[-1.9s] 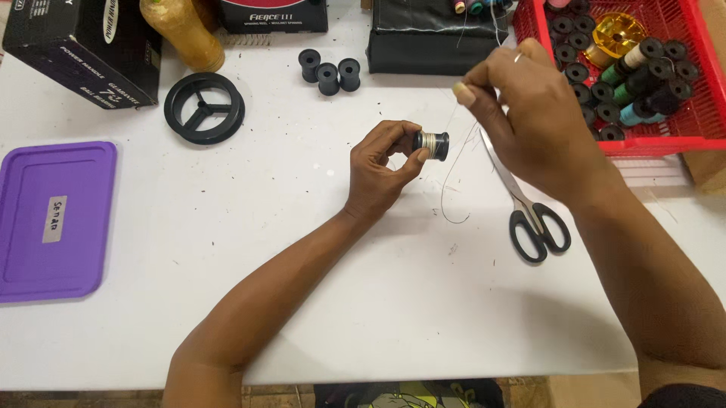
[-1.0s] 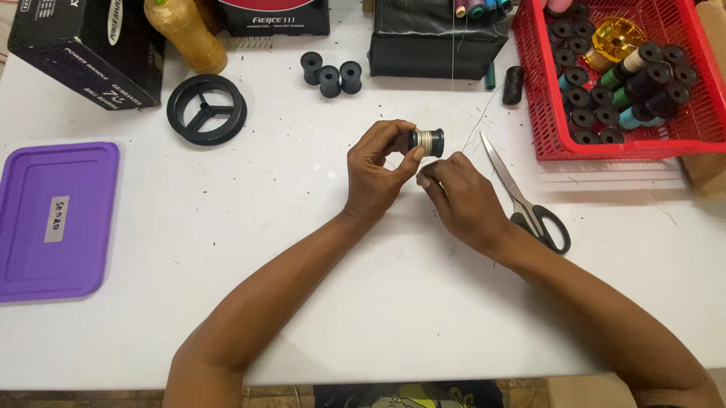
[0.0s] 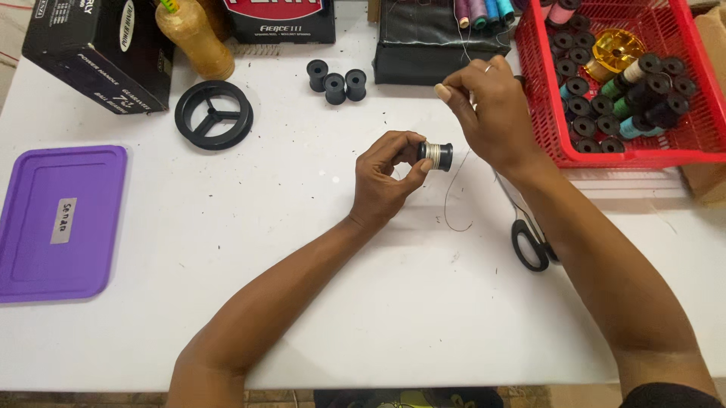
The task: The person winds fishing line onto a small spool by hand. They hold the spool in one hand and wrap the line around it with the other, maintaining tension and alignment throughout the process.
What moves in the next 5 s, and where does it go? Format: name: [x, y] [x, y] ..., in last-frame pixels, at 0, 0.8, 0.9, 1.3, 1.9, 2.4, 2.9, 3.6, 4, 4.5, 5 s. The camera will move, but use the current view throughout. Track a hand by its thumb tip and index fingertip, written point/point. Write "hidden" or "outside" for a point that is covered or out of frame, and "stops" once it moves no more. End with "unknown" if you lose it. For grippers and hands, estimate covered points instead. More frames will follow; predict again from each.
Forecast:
thin pale fishing line: [440, 100] [434, 191] [440, 191] [458, 133] [436, 131] [428, 185] [457, 154] [438, 140] [436, 191] [459, 170] [474, 94]
right hand: [441, 87]/[450, 98] [436, 196]/[436, 197] [442, 195]/[442, 196] [461, 125]/[474, 134] [438, 120]/[441, 125] [432, 194]/[430, 195] [462, 150]/[466, 152] [441, 150]/[436, 147] [441, 197]/[438, 198] [461, 166]/[472, 171] [478, 72]/[498, 82]

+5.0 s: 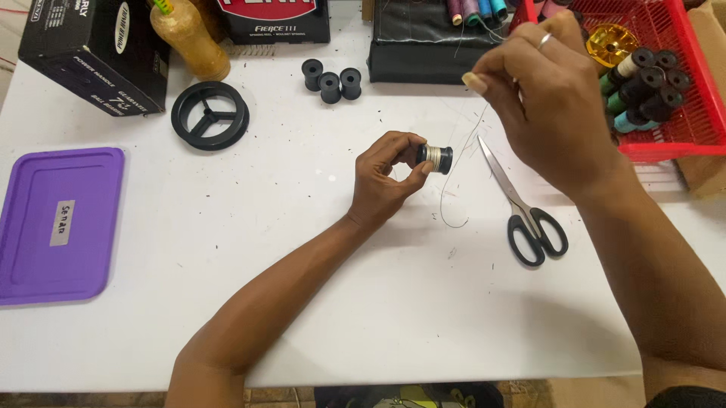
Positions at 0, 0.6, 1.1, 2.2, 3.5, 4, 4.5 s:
small black spool wound with pale line: [436, 159] [432, 155] [426, 148] [432, 155] [437, 160] [428, 152] [427, 140]
thin pale fishing line: [463, 91] [423, 129] [428, 196] [422, 134] [449, 83] [428, 139] [428, 179]
left hand: [429, 162]/[424, 146] [425, 159]/[418, 140] [421, 153]/[412, 134] [424, 160]/[419, 139] [428, 164]/[424, 148] [423, 156]/[417, 138] [421, 147]/[413, 129]
right hand: [467, 69]/[486, 78] [425, 124]/[428, 126] [434, 204]/[433, 202] [425, 136]/[426, 135] [452, 69]/[466, 73] [431, 149]/[429, 146] [436, 189]/[435, 187]

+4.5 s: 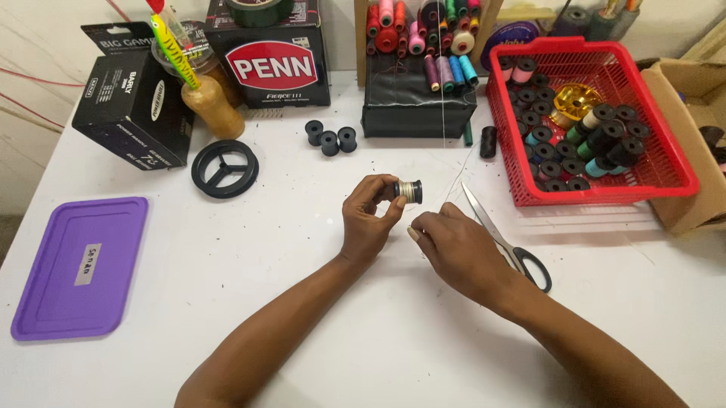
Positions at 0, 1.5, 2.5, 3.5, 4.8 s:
small black spool wound with pale line: [408, 192] [414, 200] [419, 202] [424, 207] [433, 219]
thin pale fishing line: [411, 224] [419, 230] [418, 188] [428, 174] [437, 206]
left hand: [403, 197]/[397, 182] [411, 205]/[403, 188] [415, 210]/[411, 189] [420, 218]/[416, 197] [428, 228]/[430, 212]
right hand: [418, 233]/[418, 232] [425, 235]/[422, 233] [421, 185]/[418, 184] [430, 166]/[436, 168] [442, 202]/[443, 204]

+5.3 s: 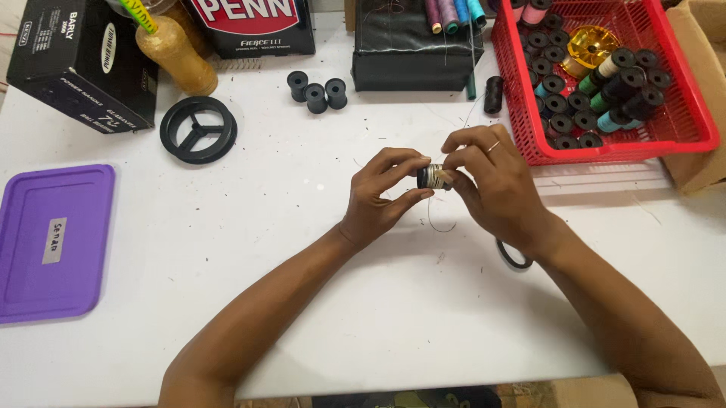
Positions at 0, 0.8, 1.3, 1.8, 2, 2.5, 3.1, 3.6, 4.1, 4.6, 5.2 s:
small black spool wound with pale line: [433, 177] [439, 172] [434, 167] [440, 179] [434, 170] [437, 172] [445, 187] [435, 171] [440, 182] [432, 173] [433, 171]
thin pale fishing line: [444, 172] [438, 159] [436, 195] [434, 143] [433, 158] [443, 198] [449, 155] [436, 206] [451, 172] [435, 158] [444, 196]
left hand: [430, 191]/[429, 158] [431, 186]/[429, 160] [425, 180]/[427, 156] [432, 191]/[433, 169] [425, 184]/[426, 162] [427, 184]/[430, 163] [435, 199]/[440, 177] [425, 184]/[428, 162] [429, 191]/[432, 171] [423, 185]/[423, 159] [427, 184]/[425, 156]
right hand: [441, 167]/[448, 168] [439, 169]/[436, 167] [440, 194]/[446, 195] [432, 131]/[433, 136] [437, 168]/[432, 165] [450, 196]/[453, 198] [451, 135]/[454, 141] [442, 211]/[442, 211] [452, 165]/[461, 169] [442, 162]/[437, 160] [452, 193]/[454, 194]

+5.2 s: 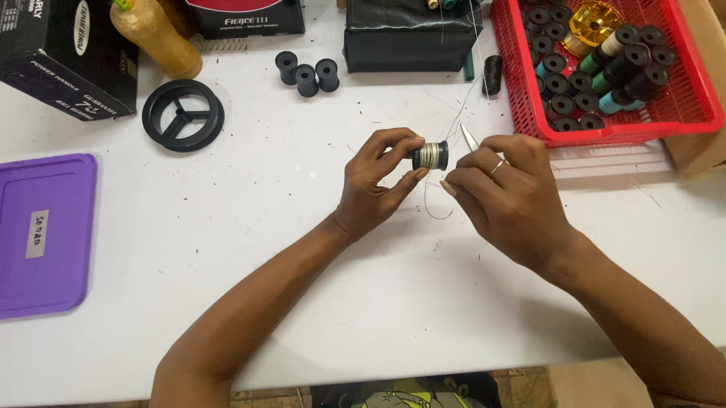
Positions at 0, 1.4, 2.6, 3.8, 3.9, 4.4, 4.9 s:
small black spool wound with pale line: [430, 155] [431, 155] [416, 147] [420, 150] [416, 147] [418, 144] [422, 153]
thin pale fishing line: [441, 181] [454, 174] [423, 164] [421, 109] [417, 122] [438, 174] [450, 114]
left hand: [424, 168]/[422, 139] [424, 166]/[421, 145] [410, 159]/[404, 130] [413, 160]/[410, 138] [411, 161]/[407, 132] [414, 157]/[408, 130] [417, 162]/[413, 142]
right hand: [450, 177]/[453, 179] [458, 172]/[467, 175] [434, 166]/[433, 167] [422, 102]/[429, 104] [422, 115]/[421, 117] [444, 178]/[444, 178] [447, 103]/[467, 104]

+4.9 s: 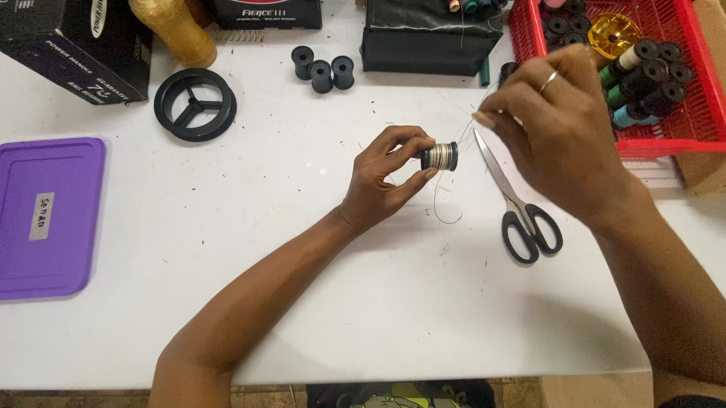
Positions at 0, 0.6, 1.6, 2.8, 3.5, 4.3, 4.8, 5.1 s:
small black spool wound with pale line: [439, 156] [441, 161] [438, 153] [430, 145] [440, 159] [431, 143] [439, 151] [439, 153]
thin pale fishing line: [472, 119] [437, 120] [481, 179] [442, 193] [456, 86] [438, 185] [449, 122] [441, 124]
left hand: [434, 166]/[431, 145] [434, 176]/[433, 145] [431, 164]/[428, 142] [424, 158]/[420, 129] [434, 168]/[433, 147] [426, 155]/[424, 128] [434, 164]/[435, 136] [432, 168]/[435, 141]
right hand: [470, 108]/[490, 110] [436, 111]/[441, 109] [487, 178]/[502, 184] [448, 196]/[447, 193] [458, 69]/[468, 78] [443, 189]/[443, 187] [454, 117]/[457, 118] [443, 116]/[445, 122]

